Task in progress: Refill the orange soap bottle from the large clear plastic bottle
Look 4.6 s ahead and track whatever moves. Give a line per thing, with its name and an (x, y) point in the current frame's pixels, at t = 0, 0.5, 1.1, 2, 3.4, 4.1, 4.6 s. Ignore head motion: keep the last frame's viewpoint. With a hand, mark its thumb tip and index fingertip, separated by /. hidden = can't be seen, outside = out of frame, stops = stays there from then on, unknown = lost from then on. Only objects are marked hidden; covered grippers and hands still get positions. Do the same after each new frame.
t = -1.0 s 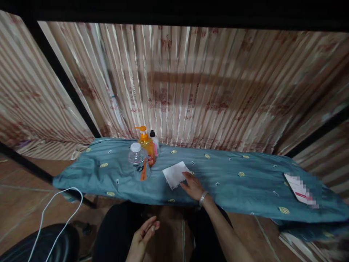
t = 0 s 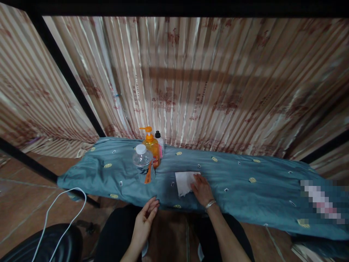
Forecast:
orange soap bottle: (152, 150) (152, 150) (152, 150) (153, 150) (172, 174) (171, 175) (174, 175)
orange pump with tube: (148, 132) (148, 132) (148, 132) (148, 132) (171, 147) (170, 148) (176, 150)
left hand: (157, 206)/(156, 198) (152, 170)/(125, 160) (153, 168)/(132, 158) (153, 168)/(133, 158) (177, 185)/(160, 162) stops
right hand: (193, 184)/(192, 176) (192, 184)/(192, 177) (162, 152)/(162, 146) (146, 142)/(149, 136) (166, 157)/(171, 158) (164, 160)/(173, 146) (167, 158)/(175, 149)

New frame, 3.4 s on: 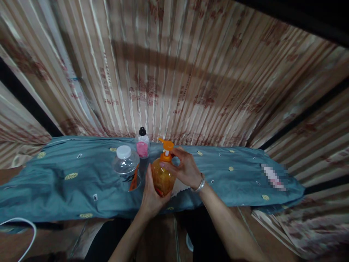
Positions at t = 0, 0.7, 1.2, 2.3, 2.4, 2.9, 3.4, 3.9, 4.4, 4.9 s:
orange soap bottle: (163, 177) (160, 178) (163, 177) (163, 176) (163, 176) (164, 176) (161, 176) (159, 178) (157, 168) (158, 165)
orange pump with tube: (167, 149) (165, 150) (172, 152) (179, 143) (184, 140) (228, 130) (246, 126) (201, 157) (201, 158) (204, 160)
left hand: (169, 188)/(148, 165) (166, 189)/(146, 165) (166, 189)/(149, 165) (166, 188)/(148, 165) (167, 188)/(149, 165) (167, 189)/(149, 165) (165, 187)/(146, 165) (166, 188)/(145, 166) (164, 180)/(142, 160) (167, 178)/(143, 159)
right hand: (160, 161)/(164, 160) (156, 164)/(165, 146) (160, 162)/(167, 150) (173, 153)/(173, 145) (177, 149)/(177, 140) (212, 136)/(216, 130) (235, 130)/(240, 121) (206, 159)/(199, 156) (209, 163)/(202, 155) (187, 166)/(182, 155)

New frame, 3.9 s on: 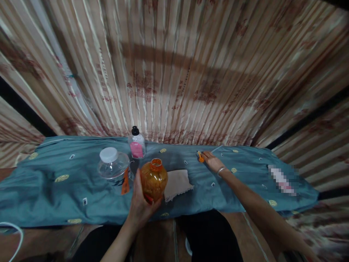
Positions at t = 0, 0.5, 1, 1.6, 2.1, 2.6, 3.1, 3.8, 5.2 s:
large clear plastic bottle: (115, 172) (115, 172) (115, 172) (115, 172) (115, 172) (115, 172) (115, 172) (121, 169) (121, 167)
orange soap bottle: (154, 180) (152, 170) (154, 167) (152, 173) (151, 175) (180, 170) stops
white bottle cap: (109, 154) (109, 154) (109, 154) (109, 154) (109, 154) (109, 154) (109, 154) (112, 152) (123, 122)
left hand: (161, 193)/(138, 169) (160, 183)/(135, 162) (163, 181)/(137, 160) (160, 194)/(130, 174) (161, 199)/(140, 177) (157, 195)/(140, 176) (134, 191)/(78, 184) (133, 175)/(117, 167) (133, 175)/(117, 168)
right hand: (207, 159)/(199, 156) (210, 164)/(203, 155) (185, 169)/(179, 157) (166, 171)/(162, 152) (144, 177)/(153, 152) (175, 166)/(183, 150) (162, 170)/(164, 149) (99, 159)/(119, 153) (124, 139)/(119, 122)

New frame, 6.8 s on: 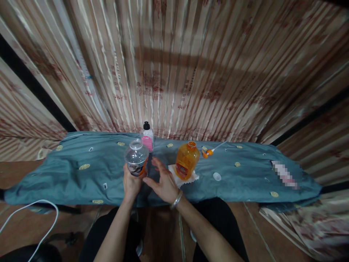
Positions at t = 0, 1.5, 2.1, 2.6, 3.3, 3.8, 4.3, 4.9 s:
large clear plastic bottle: (137, 159) hidden (149, 166) (148, 167) (146, 168) (141, 169) (139, 172) (138, 171)
right hand: (148, 182)/(153, 160) (152, 182)/(175, 152) (179, 166)/(188, 153) (181, 167)/(188, 153) (180, 167)/(189, 154) (180, 169)/(189, 155) (180, 171)/(191, 155) (180, 168)/(188, 155)

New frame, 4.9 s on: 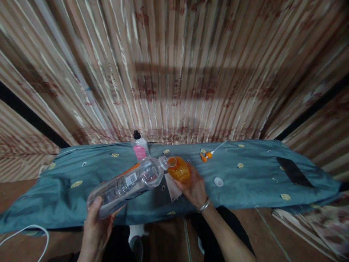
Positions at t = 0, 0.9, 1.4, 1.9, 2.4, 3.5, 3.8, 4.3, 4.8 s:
orange soap bottle: (179, 170) (178, 171) (180, 171) (183, 171) (184, 170) stops
left hand: (106, 192)/(108, 185) (100, 192)/(101, 183) (100, 193)/(100, 182) (104, 198)/(98, 185) (108, 202)/(97, 185) (116, 204)/(97, 182) (116, 205)/(96, 184) stops

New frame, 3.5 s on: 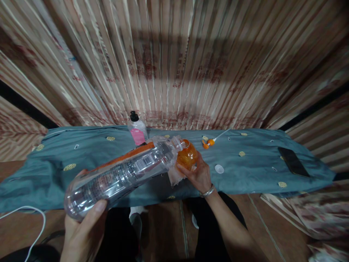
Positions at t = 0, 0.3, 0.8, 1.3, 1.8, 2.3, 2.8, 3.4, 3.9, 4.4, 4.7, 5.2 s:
large clear plastic bottle: (122, 177) (121, 178) (121, 178) (121, 178) (120, 178) (122, 177) (120, 177) (121, 175) (126, 176) (129, 177) (129, 178) (133, 177)
left hand: (110, 193)/(87, 167) (110, 194)/(86, 169) (112, 196)/(86, 167) (112, 197)/(85, 168) (112, 200)/(83, 169) (114, 199)/(84, 168) (109, 198)/(78, 169) (109, 195)/(81, 169) (117, 199)/(85, 172) (123, 199)/(89, 173) (121, 202)/(85, 176) (124, 199)/(104, 176)

